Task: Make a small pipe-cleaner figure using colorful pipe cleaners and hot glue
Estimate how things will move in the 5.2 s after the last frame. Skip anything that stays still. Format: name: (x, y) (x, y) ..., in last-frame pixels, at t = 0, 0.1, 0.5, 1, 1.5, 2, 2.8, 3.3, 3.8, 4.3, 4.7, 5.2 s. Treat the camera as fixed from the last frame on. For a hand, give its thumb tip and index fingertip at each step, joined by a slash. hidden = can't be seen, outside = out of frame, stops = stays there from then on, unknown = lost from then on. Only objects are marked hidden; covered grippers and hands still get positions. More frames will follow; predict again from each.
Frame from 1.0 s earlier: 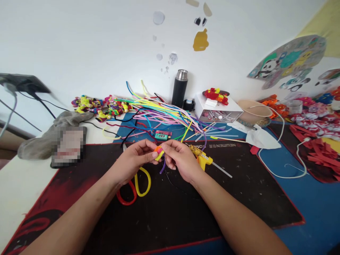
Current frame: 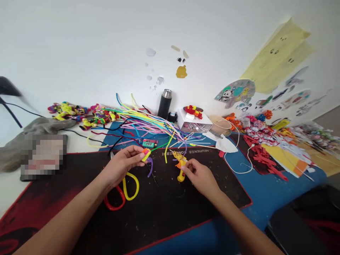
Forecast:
yellow hot glue gun: (181, 164) (180, 164) (179, 164) (185, 164) (182, 166) (189, 151) (189, 151) (189, 151) (189, 150) (195, 159) (199, 163) (194, 158)
long purple pipe cleaner: (184, 142) (184, 142) (184, 142) (184, 142) (184, 142) (184, 143) (188, 126) (165, 111) (165, 124) stops
left hand: (147, 154)/(143, 153) (147, 154)/(144, 153) (147, 156)/(143, 154) (147, 156)/(143, 154) (148, 156)/(144, 155) (148, 157)/(145, 156) (149, 157)/(146, 157) (149, 156)/(144, 157) (149, 156)/(145, 157) (149, 157)/(145, 157) stops
right hand: (182, 166)/(186, 171) (179, 168)/(185, 170) (180, 170)/(183, 170) (185, 166)/(190, 169) (184, 167)/(188, 172) (188, 155)/(189, 158) (194, 130)/(196, 135) (178, 129)/(179, 135) (187, 157)/(190, 157) (190, 165)/(193, 170) (198, 168)/(204, 180) (190, 163)/(198, 172)

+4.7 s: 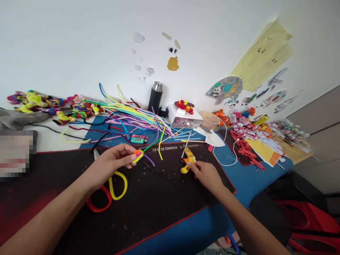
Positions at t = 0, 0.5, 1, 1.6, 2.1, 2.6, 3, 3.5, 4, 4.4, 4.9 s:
orange, pink and yellow pipe-cleaner piece: (138, 155) (138, 156) (139, 157) (139, 158) (140, 158) (140, 157) (141, 153) (166, 150) (172, 139) (174, 139) (163, 156)
yellow hot glue gun: (189, 158) (184, 153) (184, 151) (183, 150) (183, 149) (186, 149) (186, 148) (186, 148) (187, 146) (193, 147) (168, 142)
left hand: (140, 155)/(135, 156) (140, 155)/(136, 156) (141, 157)/(138, 157) (141, 157)/(138, 157) (142, 158)/(138, 157) (142, 159)/(138, 157) (145, 158)/(139, 153) (170, 152)/(169, 152) (175, 136)/(171, 138) (175, 137)/(174, 139) (165, 153)/(166, 153)
right hand: (189, 162)/(194, 173) (181, 158)/(188, 166) (181, 156)/(188, 165) (181, 153)/(185, 164) (178, 151)/(185, 163) (183, 151)/(187, 160) (181, 152)/(186, 161) (183, 150)/(187, 159) (183, 149)/(187, 158) (188, 150)/(191, 160) (164, 148)/(168, 157)

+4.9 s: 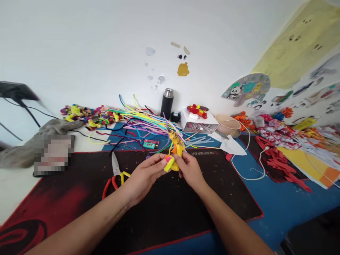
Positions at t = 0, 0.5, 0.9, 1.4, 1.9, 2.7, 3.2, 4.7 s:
orange, pink and yellow pipe-cleaner piece: (169, 163) (161, 158) (139, 143) (134, 143) stops
yellow hot glue gun: (177, 148) (171, 138) (171, 138) (164, 143) (164, 146) (161, 149) stops
left hand: (170, 160)/(173, 160) (160, 155)/(164, 158) (141, 144)/(142, 143) (133, 143)/(134, 138) (134, 144)/(135, 141) (134, 145)/(136, 143) (135, 146)/(136, 143) (132, 144)/(133, 141)
right hand: (173, 155)/(177, 164) (161, 144)/(160, 154) (162, 143)/(159, 143) (157, 145)/(152, 148) (160, 147)/(152, 159) (157, 151)/(155, 166) (157, 150)/(157, 166) (157, 151)/(160, 168)

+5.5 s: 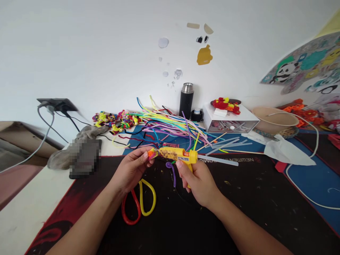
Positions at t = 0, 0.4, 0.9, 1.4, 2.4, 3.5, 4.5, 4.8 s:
right hand: (176, 160)/(183, 181) (176, 159)/(183, 181) (176, 159)/(184, 180) (175, 160)/(182, 180) (175, 161)/(174, 176) (174, 163)/(177, 179) stops

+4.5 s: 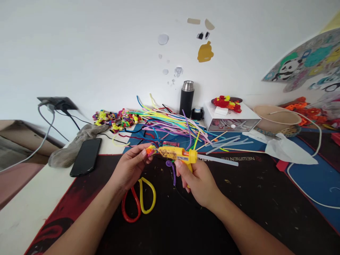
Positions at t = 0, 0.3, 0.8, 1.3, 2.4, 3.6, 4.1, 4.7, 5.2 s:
orange, pink and yellow pipe-cleaner piece: (151, 150) (150, 149) (150, 150) (148, 148) (153, 152) (150, 148) (150, 147) (138, 141) (140, 143)
yellow hot glue gun: (182, 155) (182, 155) (183, 155) (182, 155) (182, 155) (181, 156) (180, 156) (183, 151) (193, 169)
left hand: (149, 151)/(150, 146) (148, 150)/(149, 145) (148, 151)/(150, 147) (146, 149)/(148, 145) (150, 152)/(151, 147) (149, 150)/(148, 146) (146, 149)/(146, 145) (136, 142)/(137, 139) (137, 143)/(139, 140)
right hand: (175, 159)/(179, 177) (174, 160)/(179, 178) (176, 158)/(180, 177) (175, 160)/(180, 178) (175, 159)/(181, 178) (174, 160)/(179, 177) (174, 160)/(176, 176) (182, 149)/(174, 158) (197, 169)/(197, 182)

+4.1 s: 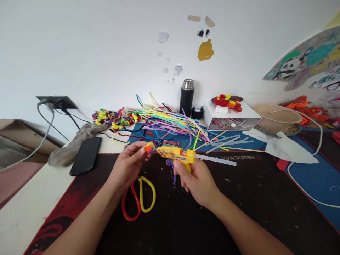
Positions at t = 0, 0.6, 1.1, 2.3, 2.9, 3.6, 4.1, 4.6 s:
orange, pink and yellow pipe-cleaner piece: (149, 147) (138, 140) (140, 142) (141, 144) (142, 146) (143, 147) (149, 150) (149, 152)
yellow hot glue gun: (180, 155) (183, 150) (193, 168) (202, 174) (203, 171) stops
purple pipe cleaner with coiled end: (173, 168) (173, 168) (173, 168) (173, 168) (169, 165) (163, 164) (155, 163) (154, 162)
left hand: (146, 149)/(145, 144) (135, 141)/(136, 138) (136, 142)/(138, 140) (136, 146)/(140, 142) (137, 147)/(142, 143) (140, 147)/(144, 143) (146, 149)/(150, 146) (149, 153)/(152, 149)
right hand: (173, 160)/(175, 175) (181, 148)/(174, 157) (196, 169)/(197, 181) (211, 177)/(212, 172) (172, 165)/(172, 162) (164, 161)/(165, 162) (156, 152)/(163, 153) (155, 152)/(162, 155)

